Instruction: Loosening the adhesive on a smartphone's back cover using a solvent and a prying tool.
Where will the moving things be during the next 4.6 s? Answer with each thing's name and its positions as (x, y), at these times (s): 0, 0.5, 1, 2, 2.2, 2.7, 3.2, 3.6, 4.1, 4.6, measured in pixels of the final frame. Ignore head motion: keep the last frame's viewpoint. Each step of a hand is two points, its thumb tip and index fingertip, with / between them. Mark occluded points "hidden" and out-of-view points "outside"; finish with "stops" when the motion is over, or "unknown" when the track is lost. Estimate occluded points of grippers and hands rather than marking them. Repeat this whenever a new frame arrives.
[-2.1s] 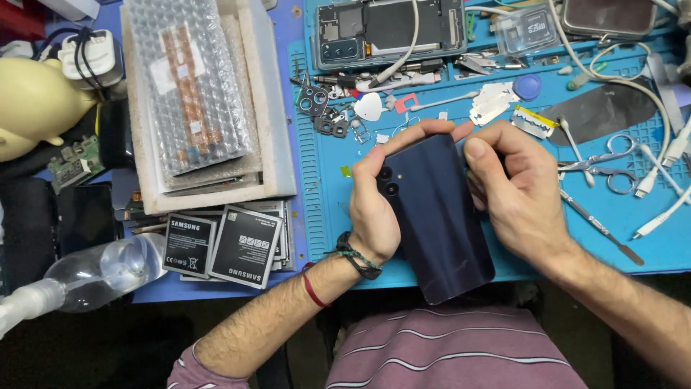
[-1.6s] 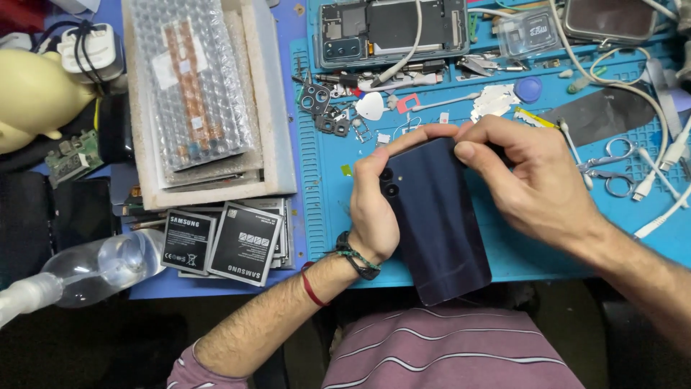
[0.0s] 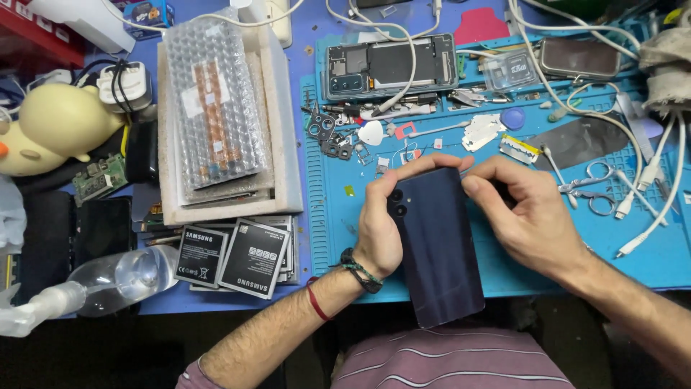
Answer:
thin dark prying strip: (492, 179) (489, 177) (502, 188) (496, 184) (503, 194) (494, 180) (495, 185) (499, 197) hidden hidden
left hand: (394, 169)/(459, 165) (384, 166)/(446, 154) (394, 168)/(462, 166) (391, 168)/(456, 156) (394, 170)/(461, 163) (396, 172)/(456, 162) (394, 168)/(457, 162) (395, 171)/(460, 170) (391, 170)/(449, 160) (393, 159)/(457, 158)
right hand: (470, 180)/(466, 193) (452, 153)/(441, 178) (467, 177)/(460, 188) (466, 154)/(458, 176) (472, 169)/(465, 188) (461, 166)/(458, 179) (468, 160)/(470, 185) (464, 186)/(467, 203) (467, 152)/(464, 182) (467, 172)/(461, 182)

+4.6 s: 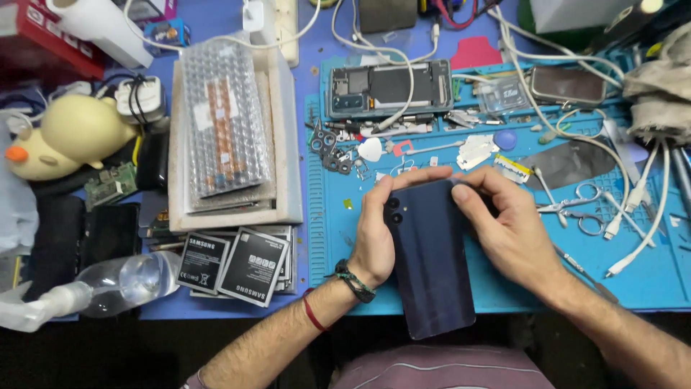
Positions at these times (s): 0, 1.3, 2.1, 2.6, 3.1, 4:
dark blue Samsung smartphone: (431, 259) (451, 328) (444, 344) (442, 335) (453, 323) (440, 328)
thin dark prying strip: hidden (492, 264) (510, 253) (501, 234) (466, 241) (470, 220)
clear spray bottle: (114, 286) (114, 286) (114, 286) (114, 286) (114, 286) (589, 254)
left hand: (387, 174)/(448, 175) (394, 266)/(477, 255) (398, 270)/(491, 321) (390, 265)/(467, 248) (410, 248)/(453, 242) (380, 250)/(457, 229)
right hand: (458, 189)/(453, 198) (494, 264)/(489, 270) (476, 274)/(501, 287) (498, 250)/(485, 211) (257, 266)/(226, 215) (549, 240)/(507, 206)

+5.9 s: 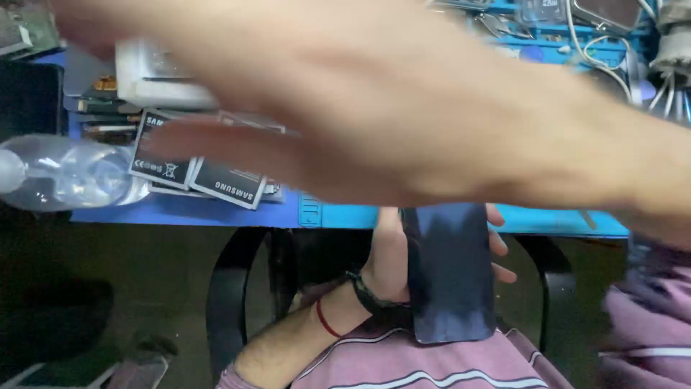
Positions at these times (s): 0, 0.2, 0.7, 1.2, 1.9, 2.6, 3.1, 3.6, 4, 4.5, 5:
dark blue Samsung smartphone: (449, 263) (446, 254) (451, 253) (449, 256) (452, 254) (463, 146) (423, 110) (417, 120) (407, 109) (394, 116) (404, 139)
thin dark prying strip: hidden (513, 142) (516, 141) (524, 145) (545, 171) (569, 157) (510, 192) (471, 186) (464, 185) (463, 193) (474, 172)
left hand: (404, 172)/(505, 227) (388, 174)/(497, 222) (390, 177)/(497, 214) (392, 178)/(500, 213) (423, 174)/(508, 234) (262, 117)/(415, 110) (419, 113)/(452, 50) (406, 135)/(419, 61) (388, 131)/(413, 45) (392, 135)/(422, 68) (410, 146)/(409, 70)
right hand: (197, 130)/(225, 4) (546, 124)/(555, 158) (485, 166)/(490, 174) (482, 187)/(487, 174) (523, 197)/(521, 123) (534, 122)/(543, 146) (496, 135)/(458, 135) (468, 172)/(490, 199) (470, 169)/(464, 199) (472, 180)/(462, 213) (485, 157)/(471, 185)

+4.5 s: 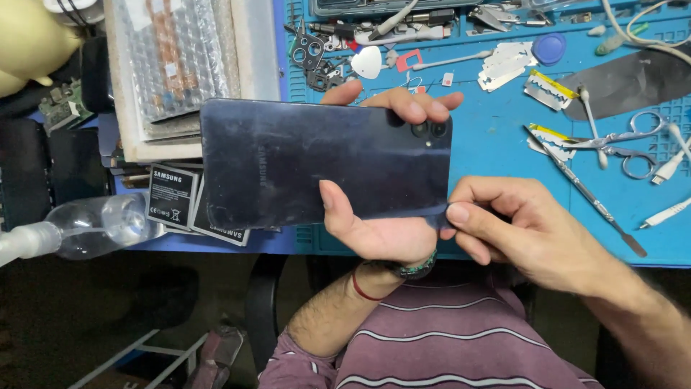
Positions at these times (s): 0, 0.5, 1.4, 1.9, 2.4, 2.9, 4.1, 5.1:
dark blue Samsung smartphone: (327, 163) (327, 192) (335, 174) (347, 150) (345, 163) (333, 161) (341, 182) (315, 189)
thin dark prying strip: (443, 219) (454, 197) (453, 197) hidden hidden hidden (463, 196) (457, 198)
left hand: (325, 183)/(355, 107) (332, 199)/(330, 118) (346, 173)/(367, 117) (377, 159)/(393, 93) (378, 172)/(385, 106) (388, 171)/(406, 109) (382, 190)/(392, 121) (367, 185)/(384, 121)
right hand: (449, 207)/(445, 239) (462, 181)/(453, 209) (464, 180)/(457, 207) (471, 177)/(462, 204) (473, 173)/(464, 202) (465, 182)/(451, 203) (476, 181)/(473, 206) (467, 188)/(465, 204)

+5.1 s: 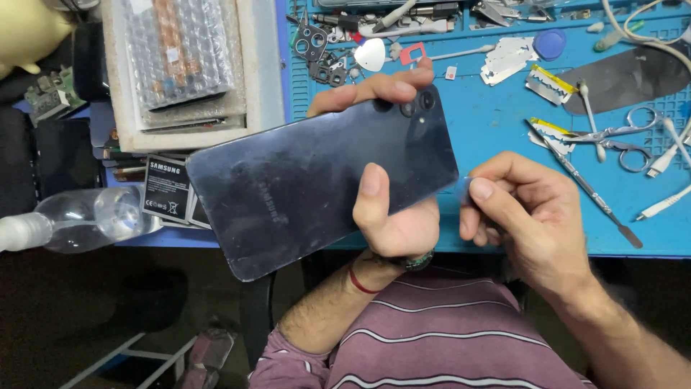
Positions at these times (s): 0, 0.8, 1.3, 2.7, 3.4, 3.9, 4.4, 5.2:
dark blue Samsung smartphone: (324, 180) (327, 177) (347, 148) (354, 145) (358, 147) (363, 136) (362, 146) (364, 132)
left hand: (378, 176)/(395, 112) (371, 175)/(352, 112) (382, 167)/(415, 98) (377, 156)/(413, 103) (396, 166)/(421, 108) (405, 159)/(439, 101) (396, 169)/(434, 110) (411, 171)/(452, 110)

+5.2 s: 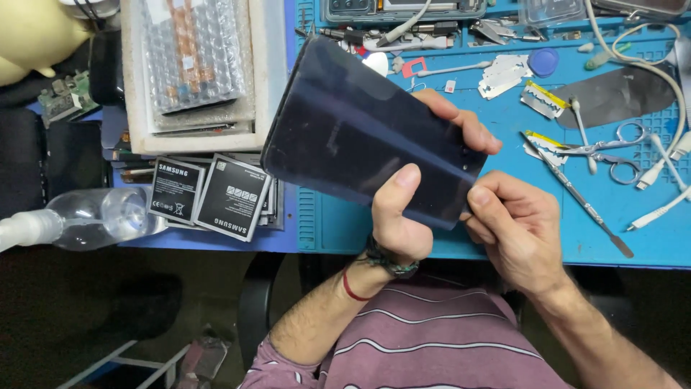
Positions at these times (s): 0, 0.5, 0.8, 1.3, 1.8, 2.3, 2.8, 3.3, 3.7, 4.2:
dark blue Samsung smartphone: (370, 136) (370, 145) (375, 203) (378, 208) (378, 215) (370, 184) (382, 203) (381, 196) (370, 154) (375, 148)
left hand: (415, 174)/(453, 118) (415, 178)/(440, 118) (420, 204)/(430, 141) (419, 211)/(436, 146) (423, 212)/(425, 152) (413, 205)/(437, 146) (424, 213)/(443, 149) (423, 212)/(446, 148) (402, 184)/(436, 132) (386, 162)/(427, 123)
right hand: (477, 189)/(473, 216) (480, 186)/(477, 215) (490, 179)/(485, 209) (491, 174)/(486, 206) (500, 167)/(493, 196) (489, 183)/(485, 212) (501, 169)/(497, 201) (505, 170)/(499, 202) (492, 177)/(487, 206) (490, 178)/(481, 207)

